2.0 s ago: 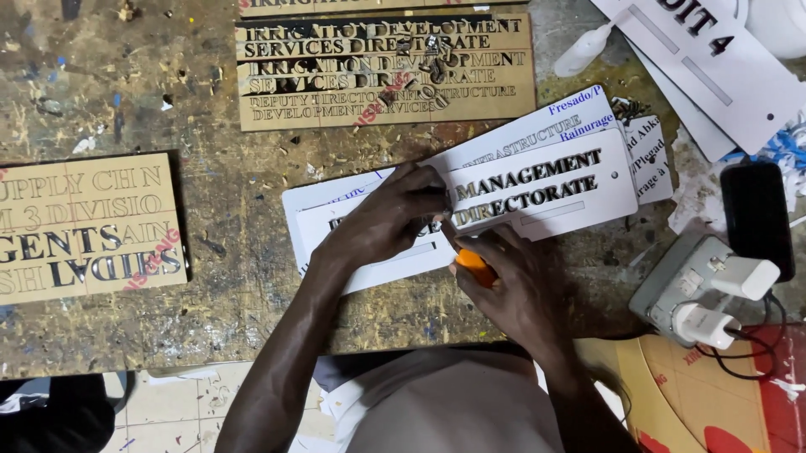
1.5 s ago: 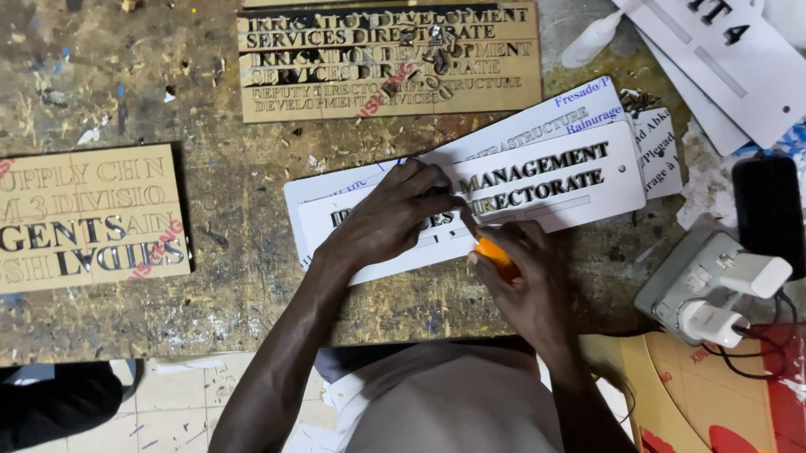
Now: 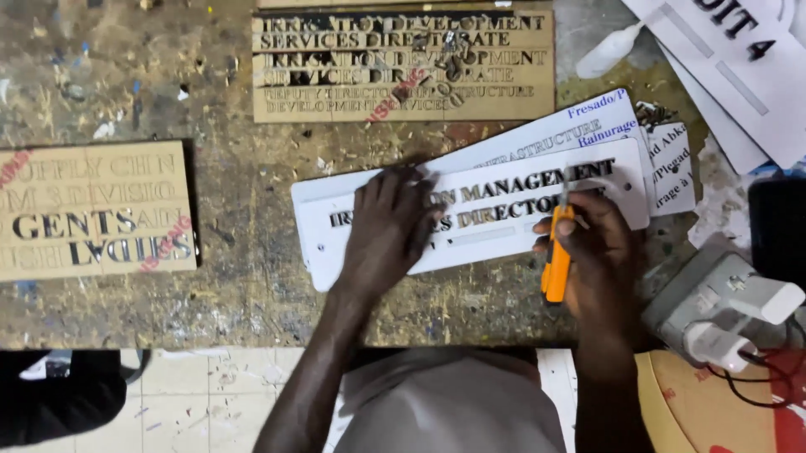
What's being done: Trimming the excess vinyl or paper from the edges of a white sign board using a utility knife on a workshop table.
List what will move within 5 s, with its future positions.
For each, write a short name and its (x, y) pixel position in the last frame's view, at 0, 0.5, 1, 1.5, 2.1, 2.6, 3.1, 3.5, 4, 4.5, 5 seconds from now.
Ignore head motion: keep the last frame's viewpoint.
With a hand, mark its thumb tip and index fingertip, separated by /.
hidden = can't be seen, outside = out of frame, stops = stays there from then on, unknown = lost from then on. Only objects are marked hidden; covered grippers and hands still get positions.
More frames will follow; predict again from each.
orange utility knife: (559, 247) (507, 261) (515, 264) (513, 267) (487, 279) (489, 282) (488, 282) (492, 284) (491, 282) (500, 265) (492, 236)
white Irrigation Management sign board: (475, 218) (455, 221) stops
left hand: (441, 215)/(432, 188) (431, 234)/(435, 224) (451, 248)/(446, 219) (454, 247)/(450, 220) (452, 247)/(450, 223) (453, 245)/(451, 223) (442, 244)/(447, 238) (433, 241)/(447, 226) (432, 242)/(452, 233) (428, 231)/(452, 220) (434, 181)/(439, 173)
right hand: (562, 227)/(571, 203) (493, 265)/(480, 244) (485, 274)/(472, 252) (480, 278)/(469, 259) (471, 282)/(463, 261) (472, 281)/(466, 260) (474, 279)/(470, 252) (477, 282)/(471, 256) (470, 278)/(465, 251) (484, 262)/(478, 236) (478, 235)/(463, 214)

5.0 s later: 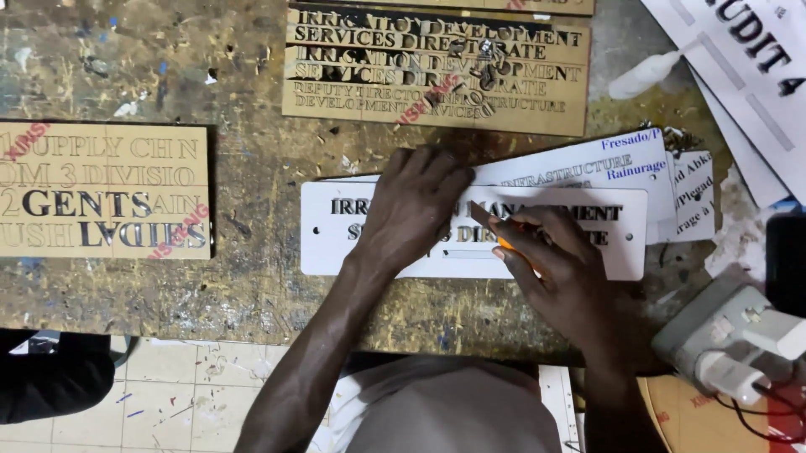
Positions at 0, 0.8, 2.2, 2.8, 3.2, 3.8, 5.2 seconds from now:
orange utility knife: (516, 250) (492, 293) (476, 294) (472, 295) (473, 292) (477, 296) (492, 286)
left hand: (460, 191)/(466, 183) (424, 200)/(421, 205) (447, 265)/(449, 245) (449, 261)/(446, 244) (449, 263)/(446, 245) (452, 267)/(448, 240) (450, 253)/(464, 228)
right hand: (502, 249)/(489, 226) (474, 295)/(466, 258) (461, 298)/(458, 265) (458, 296)/(459, 265) (459, 296)/(463, 263) (462, 302)/(462, 267) (473, 291)/(474, 256)

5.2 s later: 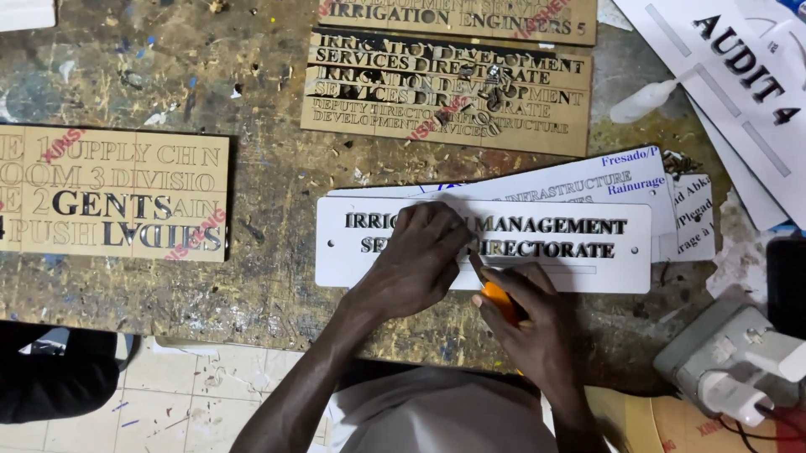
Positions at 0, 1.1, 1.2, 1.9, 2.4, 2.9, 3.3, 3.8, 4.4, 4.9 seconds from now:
orange utility knife: (497, 297) (510, 302) (511, 302) (515, 305) (519, 313) (522, 318) (525, 315) (523, 310) (534, 293) (537, 290)
left hand: (458, 263)/(472, 239) (461, 260)/(491, 237) (462, 250)/(483, 229) (475, 244)/(475, 242) (462, 263)/(470, 239) (464, 270)/(471, 253) (461, 219)/(472, 224) (431, 206)/(457, 171) (483, 268)/(493, 257) (437, 182)/(437, 190)
right hand: (479, 301)/(481, 266) (492, 305)/(494, 273) (493, 304)/(494, 270) (497, 301)/(498, 272) (500, 305)/(500, 275) (501, 300)/(501, 273) (511, 291)/(512, 266) (515, 291)/(516, 267) (532, 268)/(531, 246) (529, 265)/(527, 243)

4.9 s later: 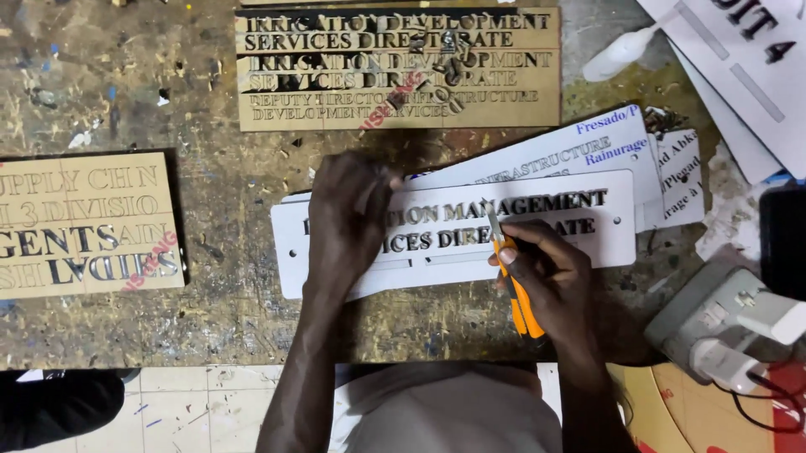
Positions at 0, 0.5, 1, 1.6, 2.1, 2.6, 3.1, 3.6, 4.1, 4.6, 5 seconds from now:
orange utility knife: (515, 279) (502, 272) (505, 277) (494, 291) (489, 289) (489, 316) (493, 297) stops
left hand: (393, 179)/(394, 188) (358, 168)/(384, 137) (340, 162)/(350, 162) (382, 215)/(375, 188) (391, 252)/(406, 248) (440, 266)/(450, 253) (455, 268)/(455, 245) (457, 265)/(455, 244) (460, 263)/(455, 244) (461, 263)/(458, 242) (460, 262)/(459, 237)
right hand: (505, 254)/(502, 229) (501, 256)/(497, 226) (500, 254)/(497, 228) (475, 273)/(476, 244) (469, 291)/(470, 267) (467, 309)/(469, 293) (480, 302)/(467, 276) (480, 300)/(467, 273) (479, 301)/(468, 269) stops

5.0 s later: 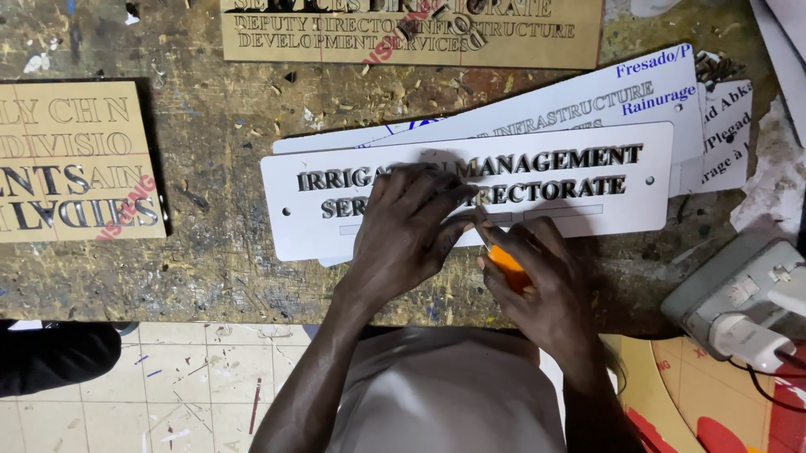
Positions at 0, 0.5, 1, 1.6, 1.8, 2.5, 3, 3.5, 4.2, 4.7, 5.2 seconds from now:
orange utility knife: (506, 262) (508, 261) (518, 258) (530, 275) (531, 271) (530, 271) (521, 275) (505, 280) (491, 274) stops
left hand: (472, 221)/(473, 193) (466, 225)/(473, 213) (451, 226)/(473, 218) (467, 194)/(482, 193) (461, 192)/(483, 189) (439, 184)/(454, 185) (414, 123)/(427, 114) (458, 191)/(471, 183) (460, 210)/(467, 199) stops
right hand: (489, 265)/(485, 232) (489, 266)/(485, 235) (498, 255)/(503, 221) (506, 244)/(513, 209) (510, 242)/(515, 206) (509, 240)/(516, 201) (491, 255)/(501, 216) (479, 252)/(489, 218) (460, 244)/(479, 212) (458, 241)/(480, 209) (462, 238)/(483, 206)

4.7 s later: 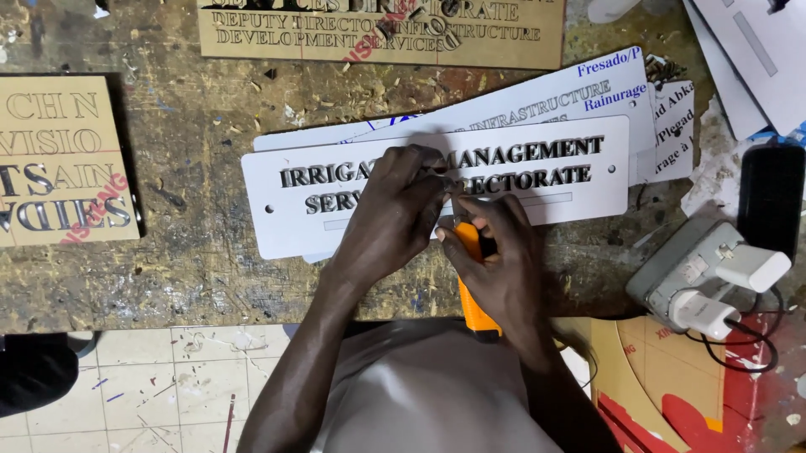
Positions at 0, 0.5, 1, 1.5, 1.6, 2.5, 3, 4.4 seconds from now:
orange utility knife: (471, 267) (469, 264) (494, 265) (509, 259) (510, 257) stops
left hand: (441, 198)/(448, 192) (442, 197)/(451, 194) (451, 189)/(454, 182) (465, 195)/(461, 180) (463, 196)/(461, 181) (458, 190)/(462, 187) (448, 201)/(462, 190) (315, 104)/(321, 86)
right hand: (441, 232)/(461, 200) (444, 229)/(464, 198) (480, 228)/(501, 195) (490, 220)/(506, 190) (490, 222)/(508, 190) (498, 218)/(508, 182) stops

